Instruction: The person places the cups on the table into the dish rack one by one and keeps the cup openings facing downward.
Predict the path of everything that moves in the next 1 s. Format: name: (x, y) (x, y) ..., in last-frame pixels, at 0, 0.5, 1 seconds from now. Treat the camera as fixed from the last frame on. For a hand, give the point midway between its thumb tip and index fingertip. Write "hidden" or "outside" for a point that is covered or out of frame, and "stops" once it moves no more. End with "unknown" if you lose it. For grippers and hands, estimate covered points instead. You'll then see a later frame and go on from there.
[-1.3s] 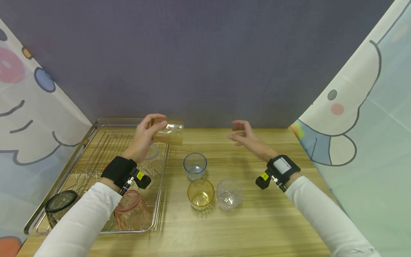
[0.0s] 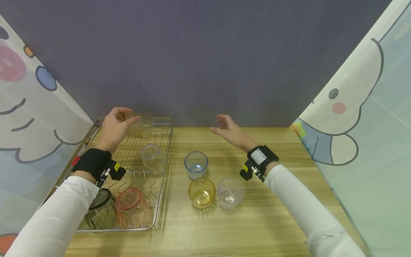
yellow glass cup: (139, 125) (136, 132) (137, 138)
left hand: (131, 113) (130, 117) (131, 126)
right hand: (214, 122) (197, 127) (180, 139)

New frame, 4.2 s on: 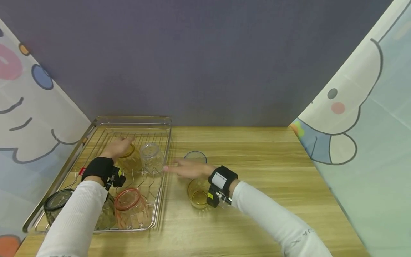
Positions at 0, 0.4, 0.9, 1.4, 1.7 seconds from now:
left hand: (124, 136) (126, 130) (126, 124) (137, 124) (148, 130)
right hand: (164, 166) (169, 157) (200, 138) (225, 130) (239, 128)

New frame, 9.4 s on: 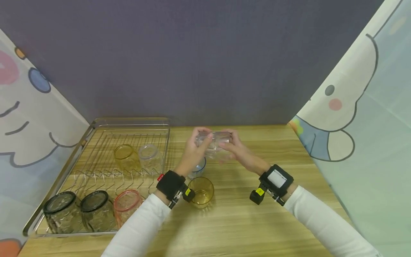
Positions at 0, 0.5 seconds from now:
clear glass cup: (215, 145) (197, 140)
left hand: (211, 134) (195, 130)

